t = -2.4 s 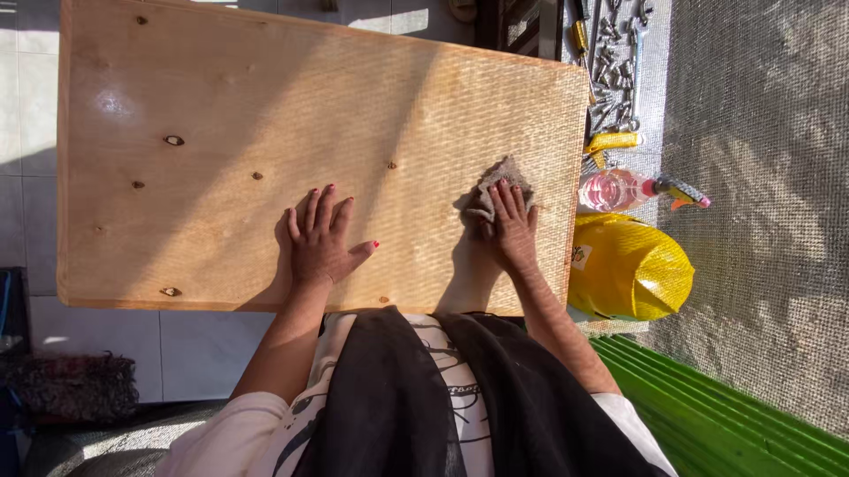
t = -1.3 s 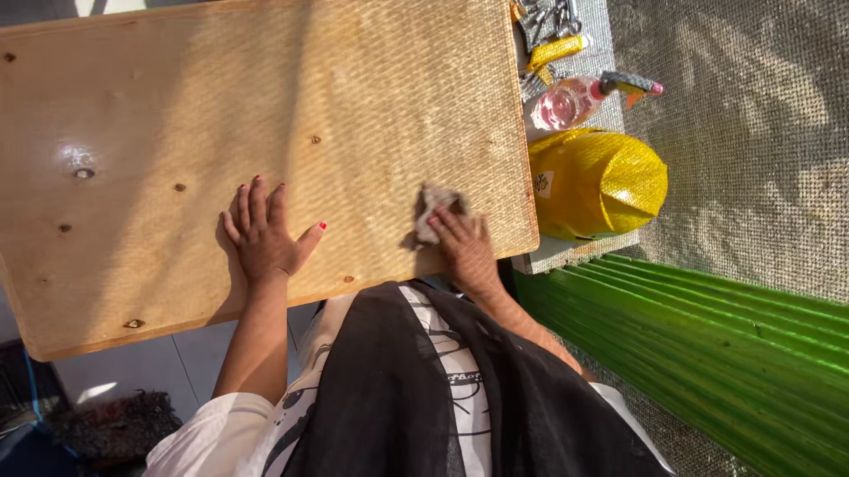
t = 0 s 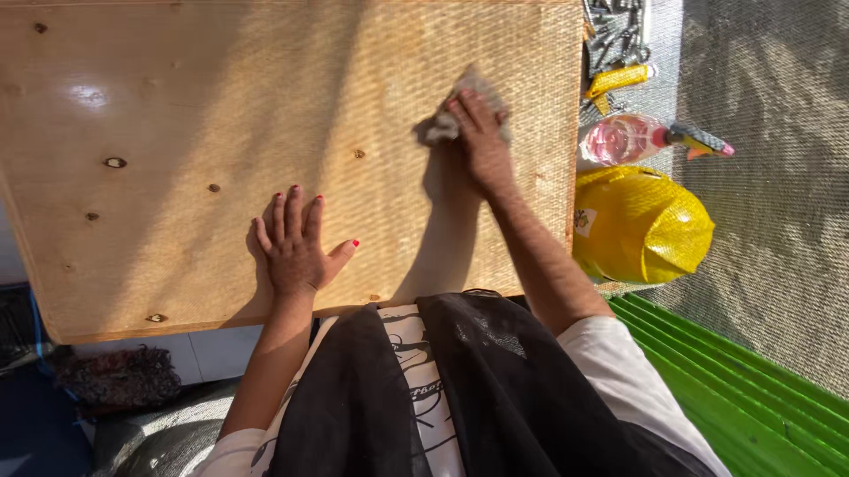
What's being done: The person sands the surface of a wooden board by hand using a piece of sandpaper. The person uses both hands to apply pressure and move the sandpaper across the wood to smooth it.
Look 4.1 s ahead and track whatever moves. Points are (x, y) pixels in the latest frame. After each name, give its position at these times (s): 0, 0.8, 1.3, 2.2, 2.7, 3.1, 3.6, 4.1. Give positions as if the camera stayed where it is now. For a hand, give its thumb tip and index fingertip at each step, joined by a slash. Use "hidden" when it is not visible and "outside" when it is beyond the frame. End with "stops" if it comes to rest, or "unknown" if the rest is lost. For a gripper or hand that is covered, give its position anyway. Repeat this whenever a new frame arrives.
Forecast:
grey-brown sanding cloth: (471, 110) (532, 98) (513, 203) (323, 285) (335, 290) (374, 267) (387, 236) (498, 254)
left hand: (352, 240)/(316, 195) (349, 241)/(315, 197) (323, 261)/(298, 213) (294, 296)/(283, 272) (280, 300)/(276, 290) (347, 267)/(333, 227) (395, 301)/(387, 238) (472, 327)/(493, 254)
right hand: (466, 130)/(465, 101) (484, 118)/(525, 83) (478, 220)/(495, 195) (328, 317)/(345, 293) (390, 301)/(395, 295) (425, 288)/(449, 260) (384, 299)/(398, 233) (467, 300)/(505, 250)

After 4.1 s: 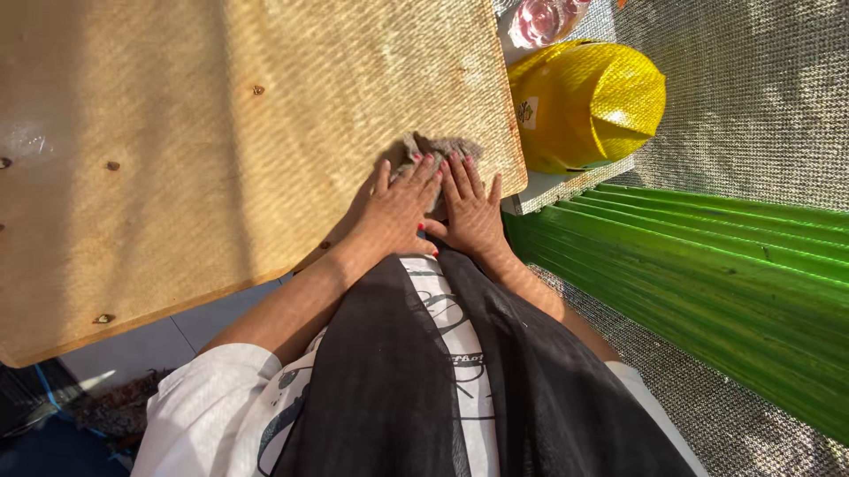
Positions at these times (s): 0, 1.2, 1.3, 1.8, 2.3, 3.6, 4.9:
grey-brown sanding cloth: (436, 166) (188, 273) (186, 273) (110, 216) outside outside (44, 318)
left hand: (430, 250)/(432, 167) (87, 352)/outside (79, 353)/outside (67, 325)/outside (68, 299)/outside (87, 321)/(3, 333) (77, 350)/(13, 340)
right hand: (417, 223)/(442, 159) (162, 309)/(132, 263) (166, 299)/(133, 263) (110, 248)/(64, 193) (1, 331)/outside outside (63, 349)/(23, 312)

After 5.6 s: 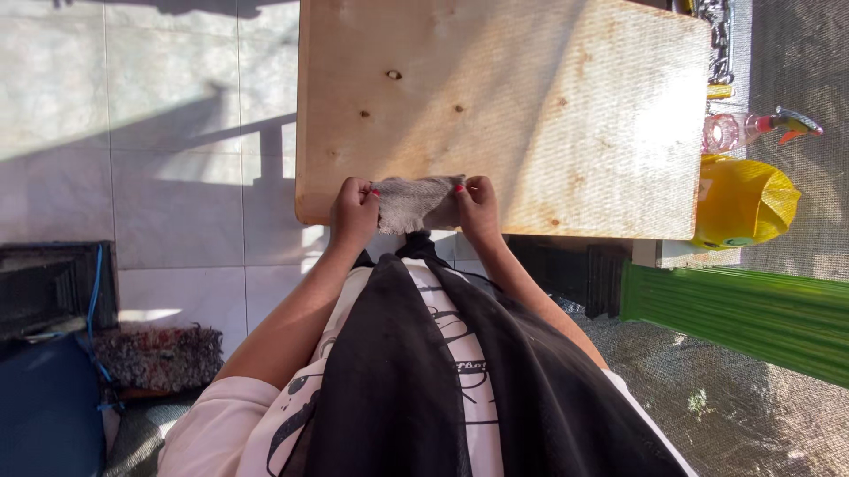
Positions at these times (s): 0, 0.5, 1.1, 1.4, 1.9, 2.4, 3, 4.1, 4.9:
grey-brown sanding cloth: (417, 203) (461, 170) (472, 152) (512, 119) (558, 178) (532, 181) (547, 192) (670, 185) (692, 60)
left hand: (374, 191)/(370, 189) (433, 185)/(421, 151) (486, 219)/(461, 153) (519, 192)/(503, 126) (533, 229)/(547, 176) (498, 236)/(513, 184) (517, 237)/(541, 184) (657, 192)/(650, 168) (548, 155)/(527, 124)
right hand: (459, 185)/(463, 183) (506, 185)/(520, 162) (484, 205)/(483, 148) (508, 174)/(522, 121) (531, 220)/(561, 185) (497, 220)/(535, 188) (517, 228)/(553, 199) (680, 198)/(683, 184) (661, 61)/(693, 36)

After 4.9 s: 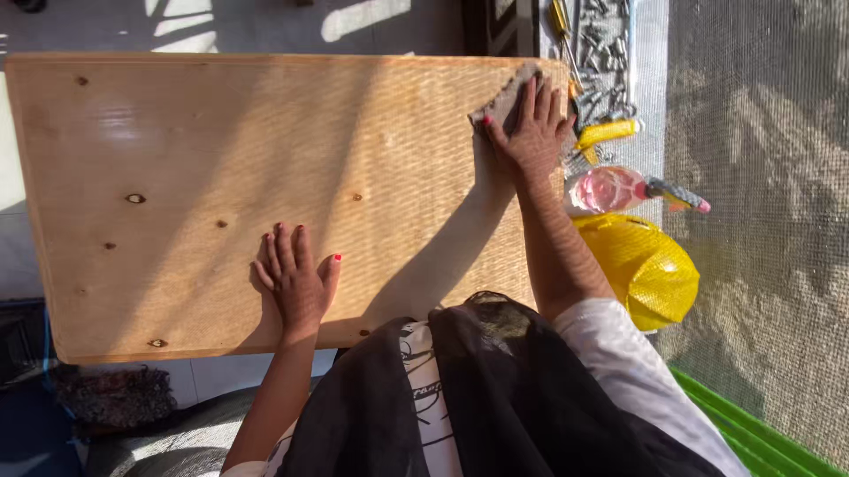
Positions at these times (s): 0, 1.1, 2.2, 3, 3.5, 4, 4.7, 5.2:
grey-brown sanding cloth: (525, 114) (461, 201) (380, 248) (411, 243) (284, 263) (135, 333) (225, 265) (135, 289)
left hand: (334, 259)/(298, 230) (330, 325)/(306, 310) (172, 332)/(89, 313) (177, 348)/(111, 334) (165, 389)/(111, 356) (105, 418)/(84, 376) (66, 382)/(31, 324) (22, 309)/(30, 274)
right hand: (483, 121)/(526, 81) (456, 231)/(456, 205) (382, 267)/(376, 241) (406, 261)/(414, 236) (286, 288)/(278, 267) (150, 357)/(132, 337) (207, 291)/(213, 262) (85, 312)/(125, 274)

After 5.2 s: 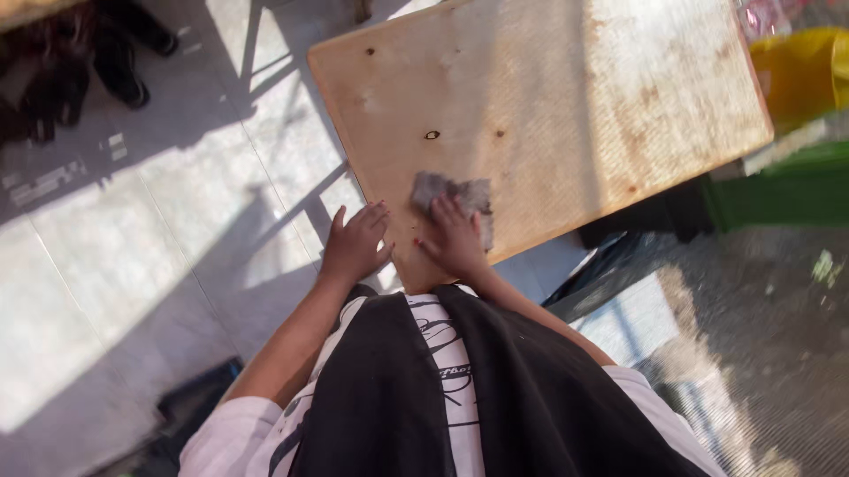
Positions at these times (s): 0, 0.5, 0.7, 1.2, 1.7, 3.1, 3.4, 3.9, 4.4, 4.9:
grey-brown sanding cloth: (452, 207) (459, 240) (451, 239) (443, 212) (450, 238) (569, 153) (402, 67) (491, 146) (410, 149) (389, 73)
left hand: (386, 245)/(383, 214) (370, 247)/(373, 221) (375, 228)/(376, 221) (342, 141)/(339, 137) (340, 105)/(359, 41) (336, 112)/(365, 40) (335, 111)/(363, 37) (311, 53)/(347, 23) (309, 23)/(356, 14) (334, 3)/(381, 5)
right hand: (418, 241)/(438, 199) (416, 271)/(452, 240) (406, 274)/(433, 239) (399, 200)/(442, 191) (417, 236)/(453, 237) (543, 152)/(565, 143) (388, 96)/(394, 66) (455, 143)/(478, 139) (381, 146)/(407, 142) (351, 64)/(382, 58)

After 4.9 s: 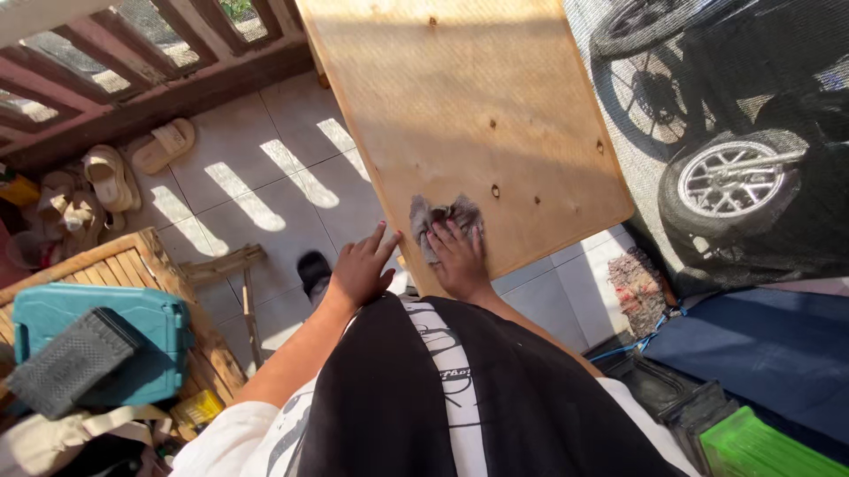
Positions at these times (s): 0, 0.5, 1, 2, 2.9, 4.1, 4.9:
grey-brown sanding cloth: (446, 225) (395, 154) (425, 86) outside (413, 3) outside outside
left hand: (391, 274)/(399, 232) (259, 193)/(259, 142) (248, 136)/(242, 84) outside outside outside outside
right hand: (436, 260)/(432, 231) (371, 174)/(383, 147) (417, 111)/(420, 84) (397, 6)/outside (393, 32)/(407, 0) outside outside

